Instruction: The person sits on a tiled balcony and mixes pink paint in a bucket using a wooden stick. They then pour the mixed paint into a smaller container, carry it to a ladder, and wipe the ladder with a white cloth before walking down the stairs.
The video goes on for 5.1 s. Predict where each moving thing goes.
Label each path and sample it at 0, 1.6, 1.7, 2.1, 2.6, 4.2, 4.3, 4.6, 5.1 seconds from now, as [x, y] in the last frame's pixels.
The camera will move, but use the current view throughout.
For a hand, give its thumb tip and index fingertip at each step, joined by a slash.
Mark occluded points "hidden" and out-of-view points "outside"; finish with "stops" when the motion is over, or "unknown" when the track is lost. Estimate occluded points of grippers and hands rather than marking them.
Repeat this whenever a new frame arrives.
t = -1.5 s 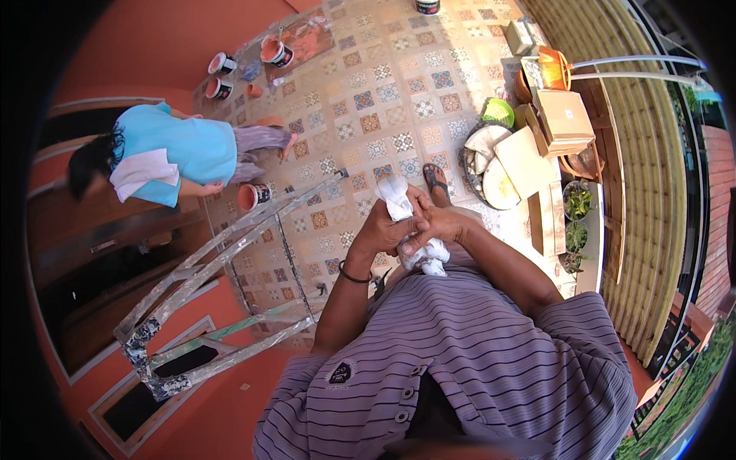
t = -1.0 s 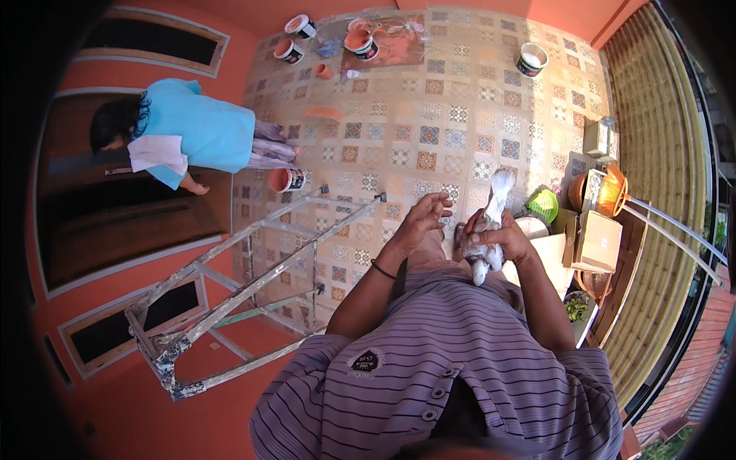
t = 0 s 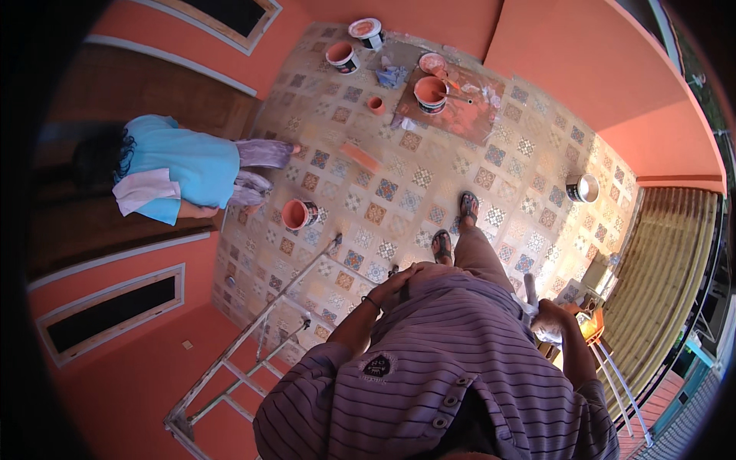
white pigeon with brown markings: [537, 319] [490, 152] [489, 148] [477, 156] [474, 173] [449, 188] [449, 187] [475, 190] [518, 138]
right hand: [533, 329]/[535, 321] [477, 147]/[485, 153] [474, 145]/[482, 153] [465, 151]/[473, 158] [465, 161]/[471, 172] [439, 184]/[445, 192] [438, 184]/[444, 191] [463, 185]/[469, 192] [526, 122]/[528, 128]

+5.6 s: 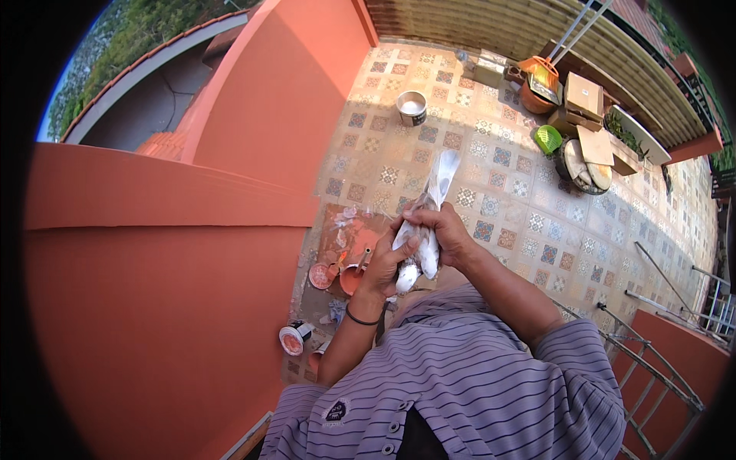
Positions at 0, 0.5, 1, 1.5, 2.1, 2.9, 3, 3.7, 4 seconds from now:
white pigeon with brown markings: [423, 230] [392, 246] [374, 256] [374, 286] [383, 295] stops
left hand: [415, 236]/[415, 214] [373, 232]/[390, 223] [393, 277]/[381, 240] [384, 299]/[386, 279] [391, 315]/[394, 292] [395, 320]/[395, 292] [397, 319]/[396, 292] [397, 321]/[393, 290] [395, 318]/[386, 286]
right hand: [409, 214]/[404, 213] [372, 220]/[369, 228] [355, 255]/[352, 245] [357, 270]/[357, 271] [371, 262]/[367, 268] [383, 296]/[378, 272] [383, 289]/[377, 272] [394, 288]/[399, 266] [394, 312]/[398, 287]

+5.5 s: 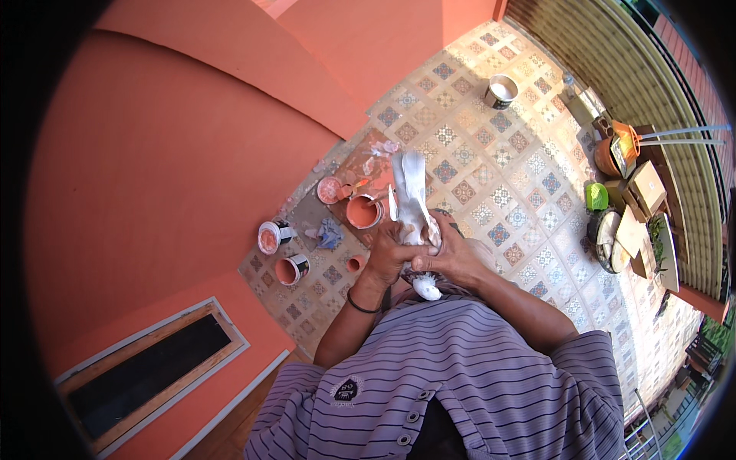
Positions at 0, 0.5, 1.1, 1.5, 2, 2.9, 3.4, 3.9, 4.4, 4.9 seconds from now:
white pigeon with brown markings: [416, 228] [425, 223] [449, 229] [493, 258] [609, 288] [604, 371] [627, 377] [655, 377] [661, 384] [669, 385]
left hand: [430, 247]/[428, 228] [423, 220]/[419, 198] [467, 241]/[463, 211] [517, 251]/[510, 253] [623, 300]/[624, 288] [635, 310]/[622, 295] [641, 304]/[634, 297] [661, 315]/[658, 314] [675, 326]/[674, 323] [672, 334]/[670, 333]
right hand: [414, 263]/[417, 217] [412, 264]/[411, 203] [440, 256]/[437, 228] [480, 282]/[483, 245] [595, 293]/[607, 264] [601, 364]/[600, 363] [627, 368]/[626, 367] [653, 375]/[653, 374] [661, 380]/[659, 382] [670, 383]/[668, 383]

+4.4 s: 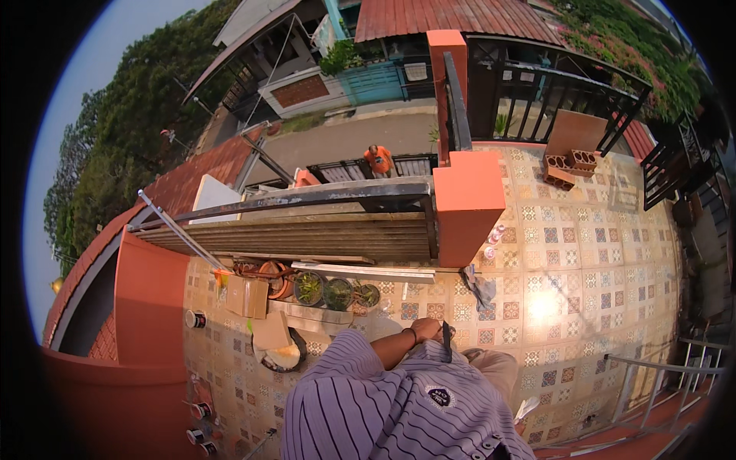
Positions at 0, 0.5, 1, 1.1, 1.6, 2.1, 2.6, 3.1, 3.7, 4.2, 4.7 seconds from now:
white pigeon with brown markings: [524, 412] [605, 353] [640, 287] [647, 282] [675, 223] [664, 152] [659, 125] [632, 109] [576, 99] [559, 100] [536, 122]
left hand: [436, 335]/[433, 333] [492, 322]/[485, 325] [570, 226]/[568, 228] [589, 195]/[586, 197] [649, 101]/[636, 92] [645, 105]/[635, 98] [638, 106]/[637, 105] [643, 100]/[641, 103] [647, 99]/[644, 95] [632, 104]/[632, 102] [603, 103]/[605, 105]
right hand: [504, 415]/[507, 417] [598, 353]/[599, 353] [634, 292]/[635, 293] [642, 288]/[642, 291] [672, 221]/[672, 223] [661, 147]/[660, 149] [656, 122]/[655, 123] [629, 107]/[629, 107] [574, 93]/[573, 94] [557, 97]/[557, 97] [533, 118]/[532, 120]

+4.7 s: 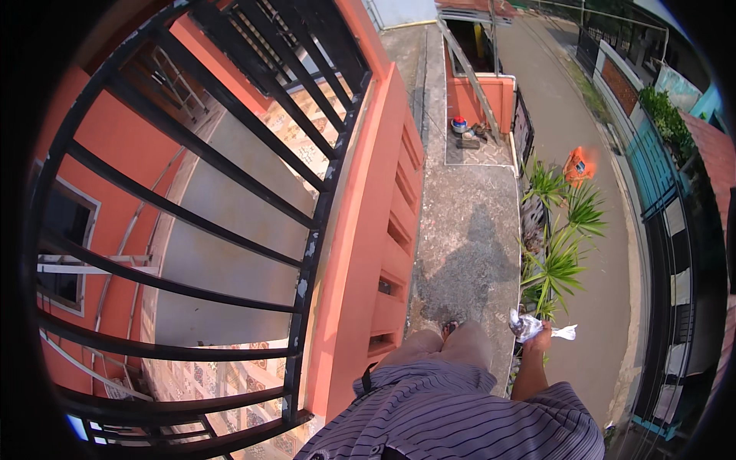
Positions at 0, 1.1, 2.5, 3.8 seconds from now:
white pigeon with brown markings: [534, 329] [463, 357] [582, 181] [519, 147]
left hand: [205, 457]/[184, 437] [654, 327]/[655, 339] [361, 18]/[339, 21] [366, 7]/[346, 8]
right hand: [543, 320]/[542, 321] [479, 368]/[477, 367] [589, 174]/[582, 172] [523, 137]/[518, 141]

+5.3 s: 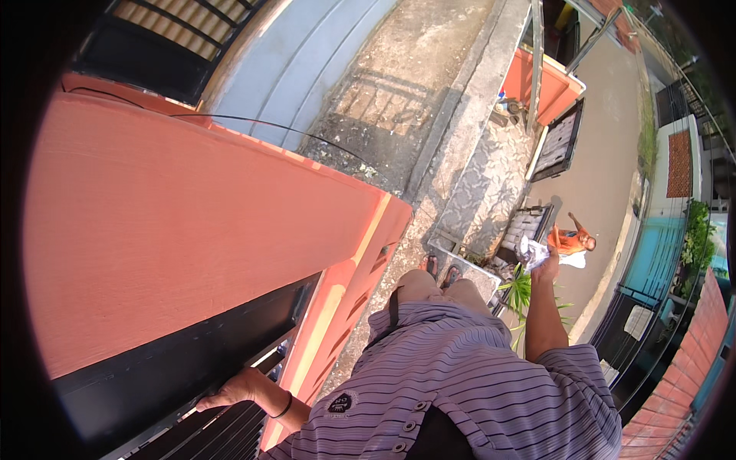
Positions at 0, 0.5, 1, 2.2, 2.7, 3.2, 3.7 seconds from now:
white pigeon with brown markings: [538, 254] [515, 156] [454, 93] [471, 0] [490, 3] outside outside
left hand: [196, 406]/[182, 379] [194, 398]/[185, 379] [219, 236]/[209, 258] outside unknown
right hand: [547, 246]/[545, 245] [522, 144]/[521, 146] [453, 79]/[455, 82] outside outside/[496, 3] outside outside

